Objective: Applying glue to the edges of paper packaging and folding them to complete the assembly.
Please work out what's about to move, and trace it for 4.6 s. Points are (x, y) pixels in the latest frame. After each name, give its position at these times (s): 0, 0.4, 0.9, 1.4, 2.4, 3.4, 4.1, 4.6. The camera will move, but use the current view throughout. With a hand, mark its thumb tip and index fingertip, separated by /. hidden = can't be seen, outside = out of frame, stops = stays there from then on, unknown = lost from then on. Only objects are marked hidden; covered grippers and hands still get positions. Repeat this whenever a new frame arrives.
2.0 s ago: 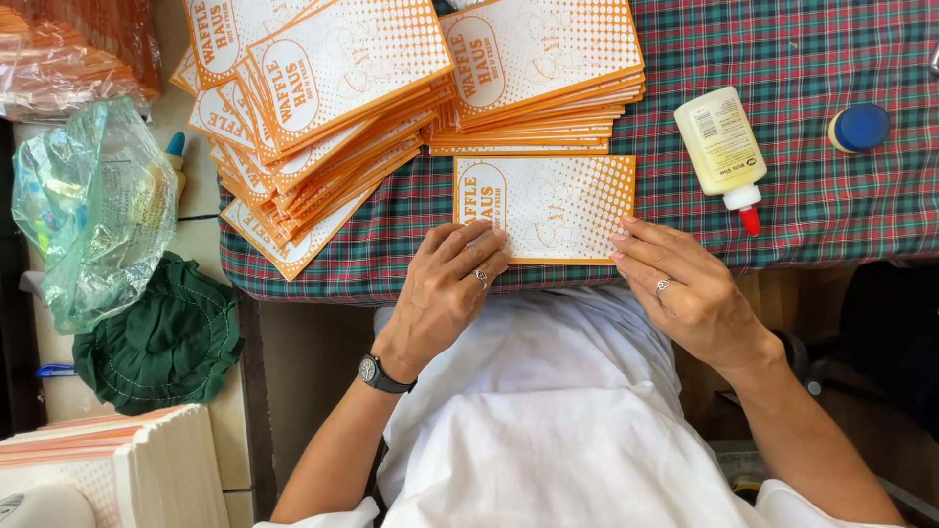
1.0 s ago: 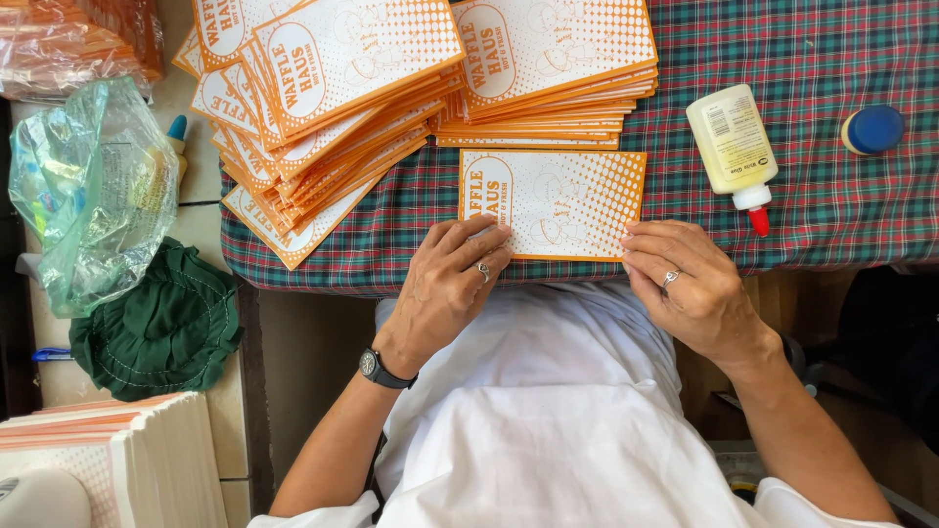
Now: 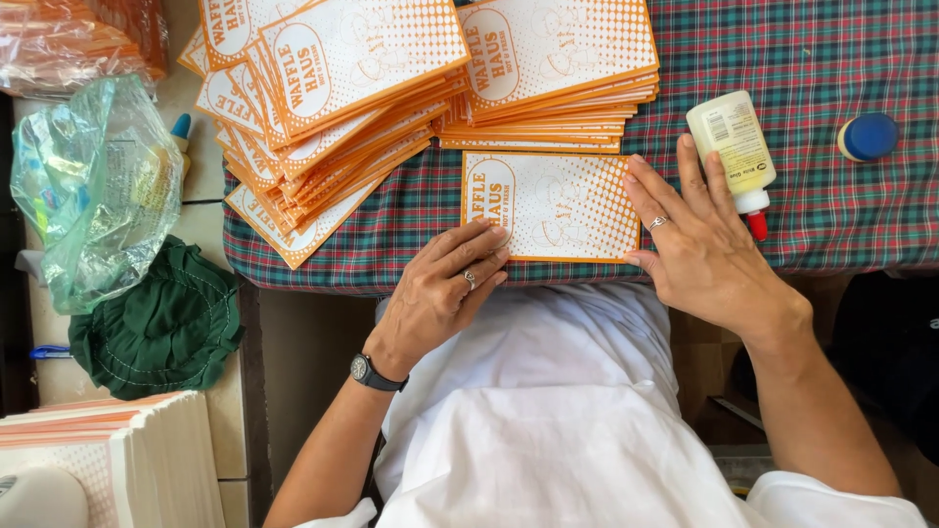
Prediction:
orange and white Waffle Haus paper sleeve: (552, 207) (540, 209) (541, 211) (543, 206) (540, 55) (548, 64) stops
orange and white Waffle Haus paper sleeve: (365, 51) (365, 51) (365, 51) (365, 51) (542, 261) (543, 198) (546, 191) (534, 192)
left hand: (503, 271)/(509, 252) (612, 210)/(603, 200) (482, 184)/(485, 151) (562, 254)/(466, 151) (502, 274)/(521, 263) (519, 191)/(515, 192) (571, 208)/(584, 193) (605, 254)/(603, 178)
right hand: (631, 256)/(627, 176) (637, 257)/(629, 179) (632, 260)/(628, 173) (608, 264)/(626, 158) (639, 103)/(592, 77) (680, 225)/(641, 235) (634, 230)/(616, 208) (623, 254)/(618, 253)

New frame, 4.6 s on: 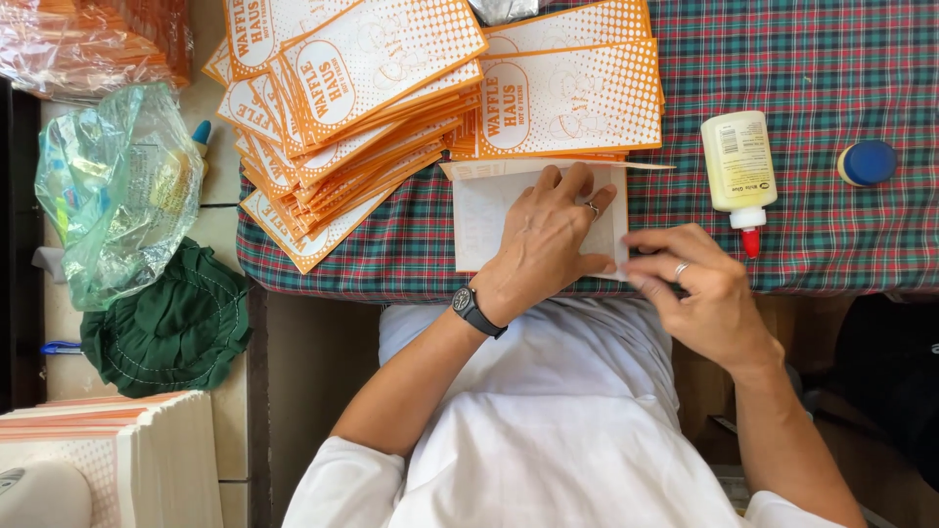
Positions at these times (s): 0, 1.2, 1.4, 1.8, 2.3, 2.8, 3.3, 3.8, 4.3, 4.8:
glue bottle with red nozzle: (738, 166) (732, 174) (720, 181) (714, 175) (758, 236) (714, 250) (539, 270) (716, 165) stops
orange and white Waffle Haus paper sleeve: (540, 205) (543, 181) (542, 183) (541, 179) (540, 183) (538, 180) (539, 171) (534, 170) (543, 206) (542, 216)
left hand: (608, 268)/(607, 194) (599, 270)/(590, 183) (601, 279)/(595, 172) (596, 306)/(587, 170) (600, 276)/(594, 179) (578, 267)/(588, 172) (564, 196)/(586, 187) (581, 228)/(584, 217) (604, 321)/(582, 310) (489, 264)/(500, 264)
right hand: (626, 268)/(621, 267) (708, 191)/(750, 164) (696, 193)/(742, 175) (692, 184)/(732, 166) (744, 248)/(790, 225) (703, 261)/(743, 247) (533, 278)/(563, 252) (746, 157)/(794, 130) (759, 144)/(781, 119) (620, 265)/(615, 256)

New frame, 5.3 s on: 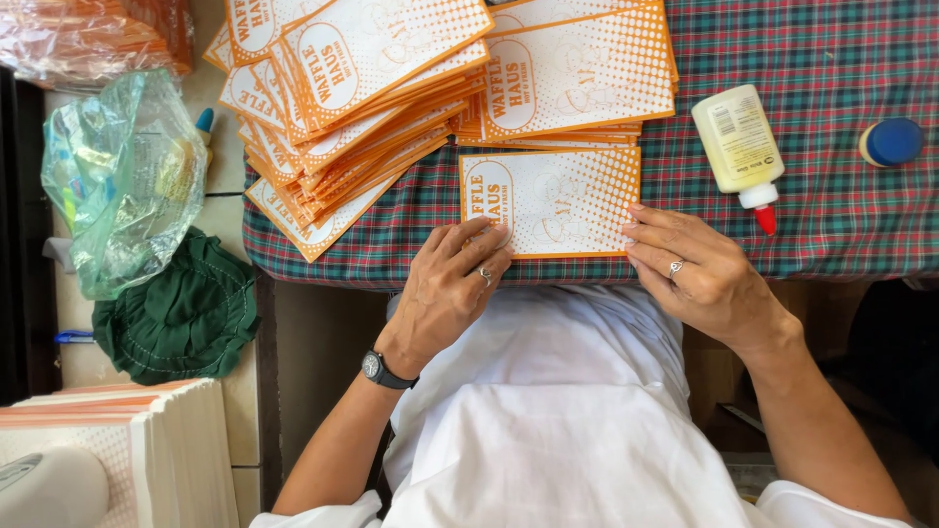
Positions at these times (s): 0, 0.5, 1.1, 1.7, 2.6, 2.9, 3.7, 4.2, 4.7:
glue bottle with red nozzle: (738, 144) (738, 144) (738, 144) (738, 144) (738, 144) (738, 144) (738, 144) (738, 144) (762, 132)
orange and white Waffle Haus paper sleeve: (550, 204) (548, 204) (545, 206) (546, 207) (579, 25) stops
orange and white Waffle Haus paper sleeve: (389, 40) (389, 40) (389, 40) (389, 40) (575, 203) (584, 208) (584, 200) (577, 198) (580, 154)
left hand: (502, 254)/(507, 253) (503, 273)/(507, 253) (576, 184)/(577, 158) (450, 171)/(424, 135) (455, 113)/(381, 28) (548, 247)/(555, 201) (552, 180)/(551, 180) (616, 238)/(634, 203) (640, 237)/(624, 164)
right hand: (628, 254)/(624, 245) (631, 248)/(613, 195) (634, 256)/(618, 165) (633, 226)/(628, 155) (603, 269)/(588, 225) (699, 233)/(681, 190) (683, 216)/(643, 208) (698, 206)/(642, 157) (751, 160)/(777, 118)

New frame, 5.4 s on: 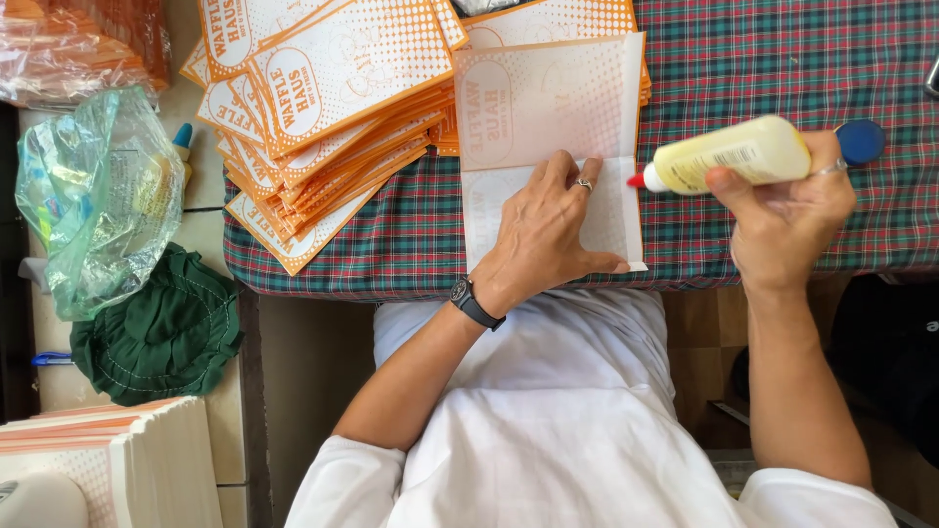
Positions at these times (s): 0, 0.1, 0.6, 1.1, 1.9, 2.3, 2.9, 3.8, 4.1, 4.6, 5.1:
glue bottle with red nozzle: (728, 157) (726, 135) (736, 226) (739, 239) (522, 253) (732, 150) (709, 142) stops
orange and white Waffle Haus paper sleeve: (550, 163) (550, 162) (547, 162) (548, 163) (545, 167) (544, 163) (547, 164) (553, 211) stops
left hand: (624, 276)/(595, 168) (624, 276)/(596, 165) (619, 295)/(593, 173) (612, 265)/(592, 170) (560, 195)/(586, 181) (580, 217)/(583, 210) (575, 220)/(568, 224) (498, 270)/(510, 261) (483, 257)/(502, 256) (464, 250)/(492, 249) (483, 253)/(493, 242)
right hand: (713, 165)/(764, 149) (710, 141)/(759, 134) (729, 237)/(773, 221) (732, 250)/(779, 234) (548, 261)/(580, 230) (765, 123)/(806, 123) (658, 144)/(660, 75) (623, 259)/(624, 253) stops

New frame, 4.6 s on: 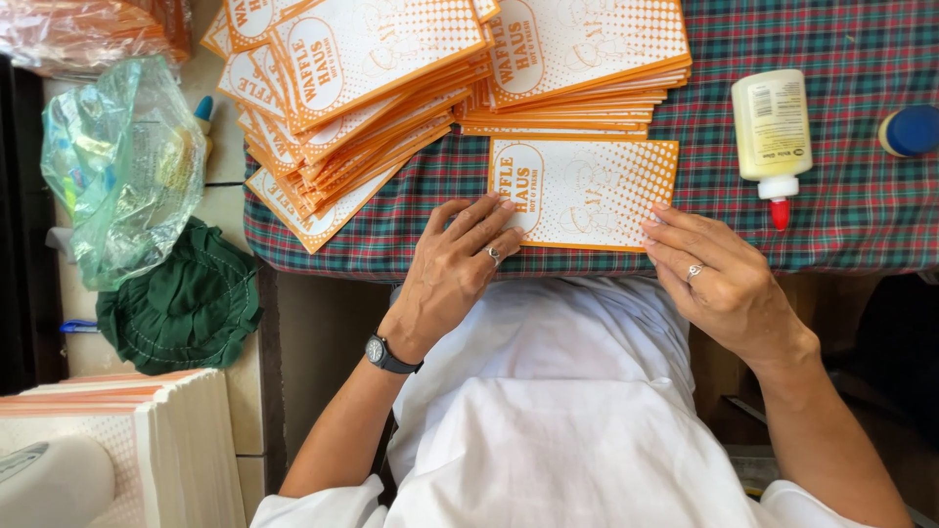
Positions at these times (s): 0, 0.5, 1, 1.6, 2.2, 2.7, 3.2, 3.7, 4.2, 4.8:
orange and white Waffle Haus paper sleeve: (581, 194) (582, 192) (582, 192) (582, 192) (578, 193) (577, 191) (582, 197) (580, 142) (589, 39) (589, 39)
orange and white Waffle Haus paper sleeve: (381, 44) (381, 44) (381, 44) (381, 44) (381, 44) (381, 44) (381, 44) (373, 18) (579, 196) (589, 189)
left hand: (486, 235)/(516, 236) (506, 240)/(518, 228) (521, 252)/(519, 238) (516, 253)/(517, 238) (627, 193)/(629, 190) (495, 163)/(480, 137) (588, 313)/(610, 188) (305, 75)/outside (544, 224)/(551, 183) (550, 192)/(556, 141)
right hand: (650, 247)/(647, 243) (652, 248)/(648, 246) (667, 236)/(656, 233) (654, 240)/(657, 218) (665, 253)/(654, 162) (668, 253)/(661, 154) (667, 86)/(638, 39) (650, 181)/(621, 171) (691, 222)/(675, 191) (683, 213)/(618, 168)

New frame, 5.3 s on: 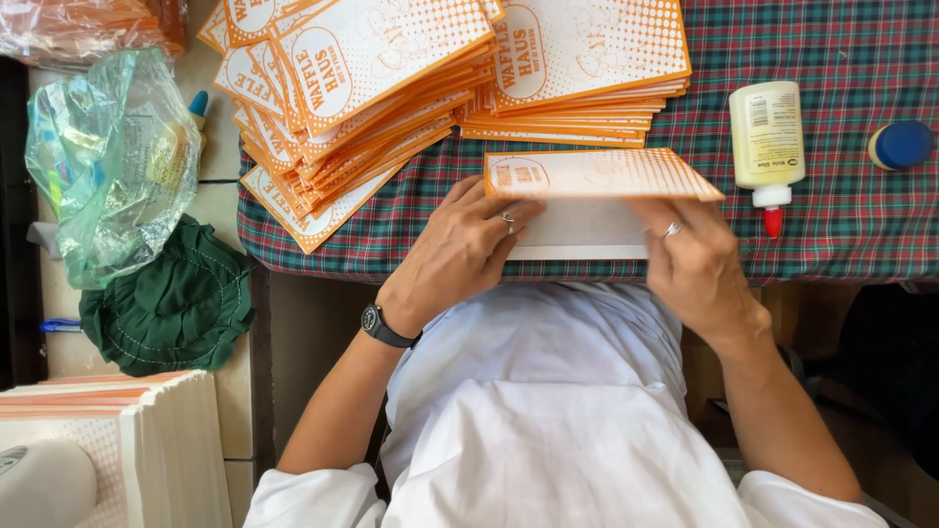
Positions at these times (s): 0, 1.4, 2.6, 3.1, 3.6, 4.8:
left hand: (528, 227)/(526, 223) (519, 254)/(511, 256) (513, 252)/(501, 253) (495, 251)/(489, 256) (509, 248)/(489, 256) (511, 249)/(492, 246)
right hand: (650, 216)/(616, 186) (567, 254)/(578, 246) (570, 246)/(591, 240) (583, 247)/(591, 239) (587, 245)/(589, 230) (546, 245)/(594, 234)

